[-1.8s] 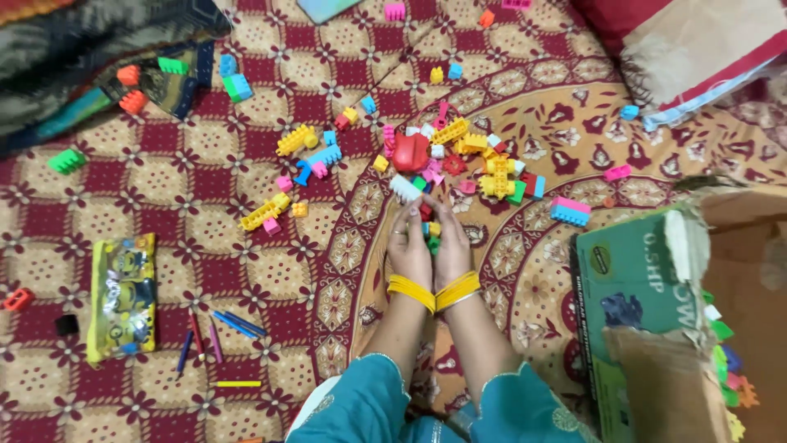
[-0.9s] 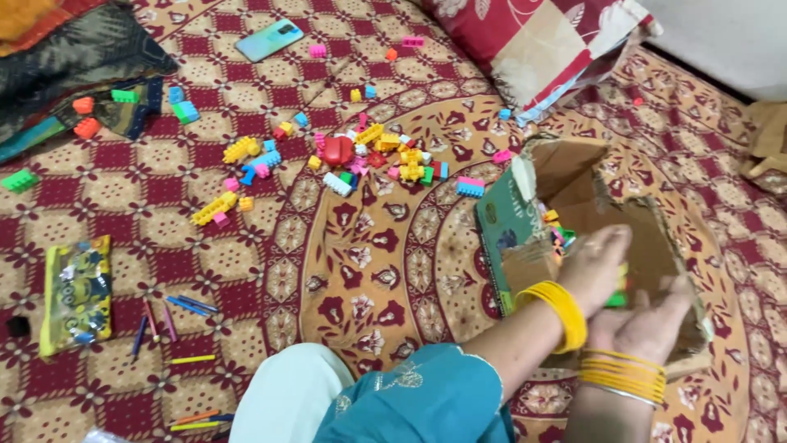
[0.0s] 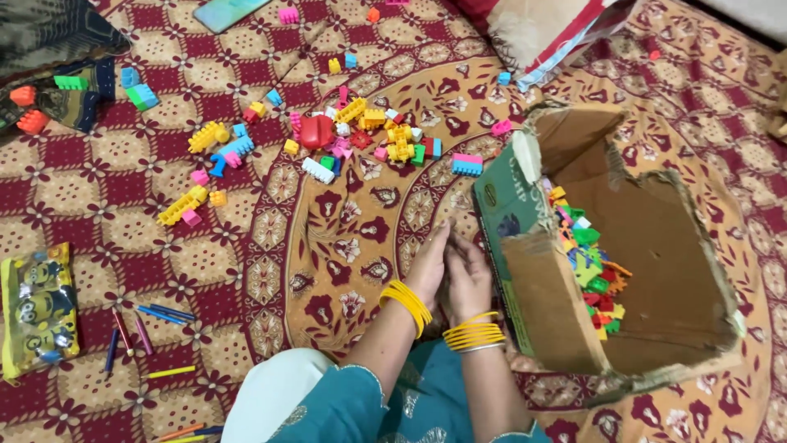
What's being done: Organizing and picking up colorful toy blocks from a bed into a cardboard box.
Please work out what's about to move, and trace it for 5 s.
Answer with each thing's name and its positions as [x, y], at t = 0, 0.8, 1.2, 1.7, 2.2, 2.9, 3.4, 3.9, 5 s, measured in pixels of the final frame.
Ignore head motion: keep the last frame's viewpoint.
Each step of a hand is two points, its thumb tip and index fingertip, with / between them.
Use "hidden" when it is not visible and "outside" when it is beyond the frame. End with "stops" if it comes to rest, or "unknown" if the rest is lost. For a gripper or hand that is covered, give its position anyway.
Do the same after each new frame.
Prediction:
bunch of yellow, green and red blocks: [402, 145] [404, 148] [402, 200] [421, 255] [576, 241] hidden hidden hidden hidden
pink and blue stacked block: [466, 164] [440, 152] [415, 212] [437, 237] [481, 227] [547, 212] hidden hidden hidden
bunch of yellow, blue and pink blocks: [211, 166] [211, 166] [211, 166] [211, 166] [211, 166] [211, 166] [211, 166] [190, 184] [235, 228]
left hand: [444, 224]/[461, 218] [417, 144]/[378, 128] [389, 196]/[391, 189] [400, 227]/[421, 213] [563, 151]/[577, 164] [353, 185]/[361, 163] [236, 221]/[141, 234] [215, 217]/[158, 210] [227, 236]/[221, 218]
right hand: [452, 251]/[452, 236] [426, 149]/[453, 129] [403, 203]/[411, 190] [448, 231]/[433, 213] [698, 204]/[710, 197] [377, 202]/[380, 180] [260, 270]/[286, 209] [196, 201]/[220, 134] [241, 231]/[242, 217]

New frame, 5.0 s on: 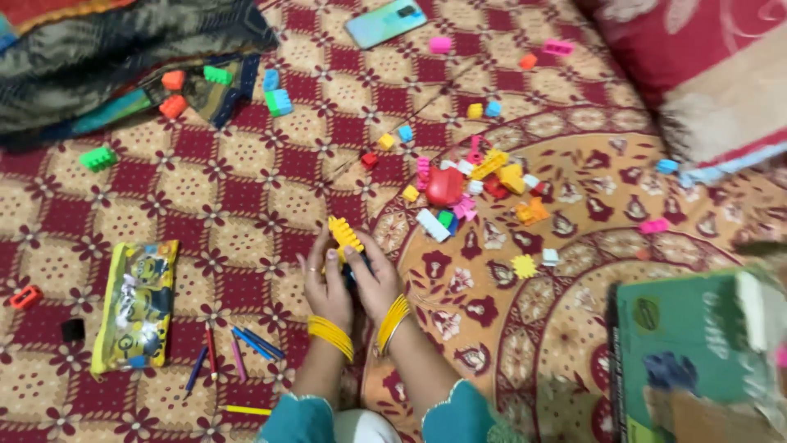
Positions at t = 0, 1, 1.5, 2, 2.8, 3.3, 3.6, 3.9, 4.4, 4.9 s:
bunch of yellow, blue and pink blocks: [346, 246] outside hidden hidden hidden hidden hidden hidden hidden hidden
bunch of blocks with big red toy piece: [445, 187] [445, 187] [445, 187] [445, 187] [454, 175] [449, 235] [465, 266] [595, 292] outside hidden
left hand: [334, 251]/[329, 228] outside outside [471, 266]/[405, 218] [467, 197]/[441, 158] [455, 245]/[435, 220] [456, 268]/[447, 246] [574, 280]/[559, 243] outside outside
right hand: [349, 249]/[349, 231] outside outside [483, 274]/[563, 245] [475, 194]/[499, 166] [467, 245]/[464, 238] [488, 266]/[483, 248] [635, 281]/[595, 252] outside outside

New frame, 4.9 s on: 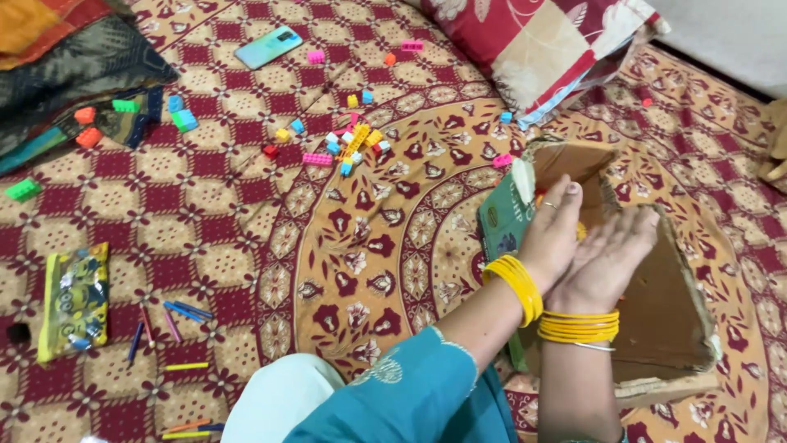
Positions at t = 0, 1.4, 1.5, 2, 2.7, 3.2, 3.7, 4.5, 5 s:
bunch of blue and green blocks: [181, 114] [181, 114] [181, 114] [203, 130] [209, 134] [216, 141] [221, 143] [236, 149] [209, 148]
orange block: [89, 138] [89, 138] [89, 138] [89, 138] [125, 141] [33, 192] [108, 188] [203, 183] [179, 188]
orange block: [85, 116] [85, 116] [85, 116] [85, 116] [85, 116] [85, 116] [88, 126] [169, 166] [142, 165]
long green block: [22, 190] [22, 190] [22, 190] [22, 190] [22, 190] [42, 179] hidden hidden hidden
green block: [125, 106] [125, 106] [125, 106] [125, 106] [125, 106] [125, 106] [125, 106] [151, 124] [139, 125]
left hand: [573, 190]/[567, 176] [178, 181]/[145, 167] [185, 179]/[151, 165] [195, 178]/[162, 163] [123, 134]/[102, 124] [26, 159]/[9, 157] [119, 104]/[90, 96] [187, 145]/[156, 136] [169, 150]/[142, 142]
right hand: [658, 228]/[650, 208] [222, 176]/[222, 157] [207, 163]/[206, 144] [189, 129]/[186, 120] [193, 132]/[188, 121] [196, 135]/[191, 125] [196, 134]/[191, 124] [202, 137]/[199, 126] [182, 135]/[177, 124]

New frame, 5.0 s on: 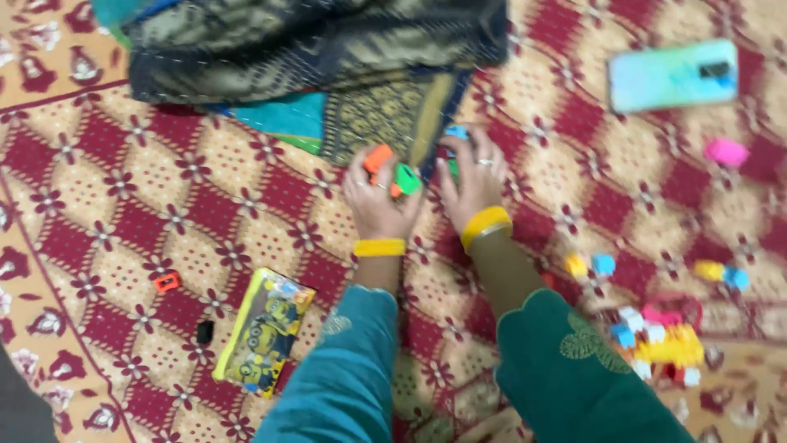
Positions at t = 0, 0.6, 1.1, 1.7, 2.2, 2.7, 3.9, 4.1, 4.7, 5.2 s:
bunch of blue and green blocks: [455, 148] [515, 282] outside outside outside hidden hidden hidden hidden hidden
orange block: [396, 190] [600, 362] outside outside outside hidden hidden hidden hidden hidden
orange block: [378, 158] [509, 265] [683, 367] [683, 367] [683, 367] [683, 367] [647, 379] [613, 399] outside hidden
long green block: hidden [502, 297] outside hidden hidden hidden hidden hidden hidden hidden
green block: [407, 180] [595, 203] stops
bunch of pink, blue and white blocks: [702, 306] [702, 306] [702, 306] [702, 306] [702, 306] [702, 306] [652, 347] [621, 377] outside outside
left hand: [416, 179]/[394, 156] [538, 331]/[540, 299] outside outside [734, 437]/[730, 407] [676, 328]/[647, 258] [640, 341]/[635, 316] [605, 365]/[608, 352] outside outside
right hand: [440, 164]/[445, 145] [517, 309]/[519, 296] outside outside outside [619, 351]/[756, 374] [633, 364]/[672, 370] [607, 395]/[634, 396] outside outside

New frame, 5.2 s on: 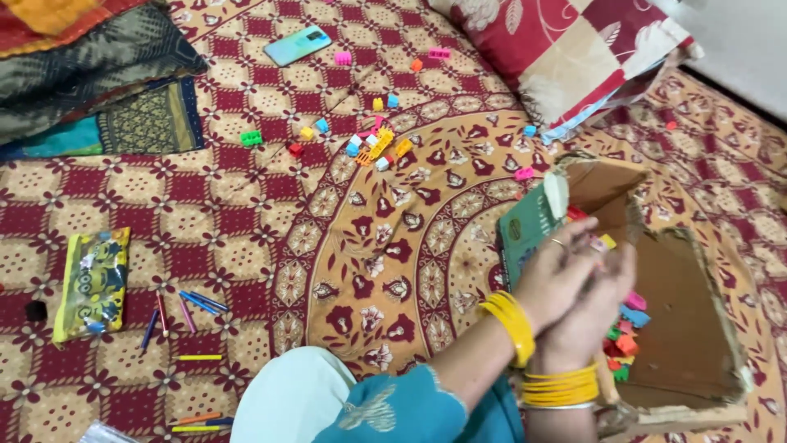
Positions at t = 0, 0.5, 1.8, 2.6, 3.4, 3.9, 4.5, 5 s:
bunch of yellow, white and pink blocks: [378, 145] [378, 145] [394, 249] [598, 270] [606, 279] stops
left hand: [596, 248]/[591, 225] [374, 165]/[344, 144] [396, 258]/[395, 257] [622, 271]/[616, 260] [361, 199]/[359, 198] [356, 199]/[361, 201] [401, 222]/[404, 214] [640, 237]/[624, 241]
right hand: [609, 270]/[623, 247] [384, 174]/[412, 156] [416, 262]/[408, 254] [636, 290]/[638, 277] [376, 207]/[374, 194] [367, 180]/[369, 158] [404, 237]/[399, 230] [657, 267]/[627, 250]

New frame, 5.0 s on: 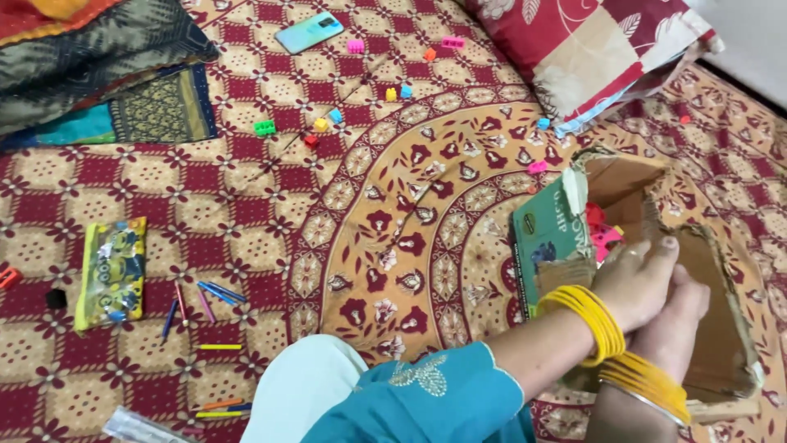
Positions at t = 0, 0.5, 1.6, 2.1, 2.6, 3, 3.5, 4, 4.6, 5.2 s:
green block: [264, 127] [264, 127] [284, 162] [359, 217] [612, 240] hidden hidden hidden hidden hidden
small red and yellow blocks: [316, 133] [316, 133] [317, 170] [375, 227] [621, 261] [635, 248] hidden hidden hidden hidden
small blue block: [336, 117] [336, 117] [336, 117] [336, 117] [336, 117] [336, 117] [336, 117] [344, 127] [353, 138] [436, 226]
small yellow and blue blocks: [398, 92] [398, 92] [398, 92] [398, 92] [398, 92] [398, 92] [398, 92] [398, 92] [384, 149] [434, 219]
left hand: [670, 241]/[650, 244] [415, 179]/[394, 163] [293, 168]/[277, 158] [367, 219]/[358, 205] [617, 254]/[622, 225] [632, 258]/[636, 234] [385, 160]/[364, 129] [348, 158]/[350, 142] [357, 161]/[358, 145] [424, 226]/[430, 214]
right hand: [687, 271]/[654, 253] [429, 207]/[458, 171] [314, 184]/[318, 167] [367, 232]/[368, 218] [661, 258]/[635, 233] [644, 256]/[666, 247] [390, 168]/[415, 150] [390, 134]/[432, 110] [371, 163]/[375, 157] [450, 223]/[433, 216]

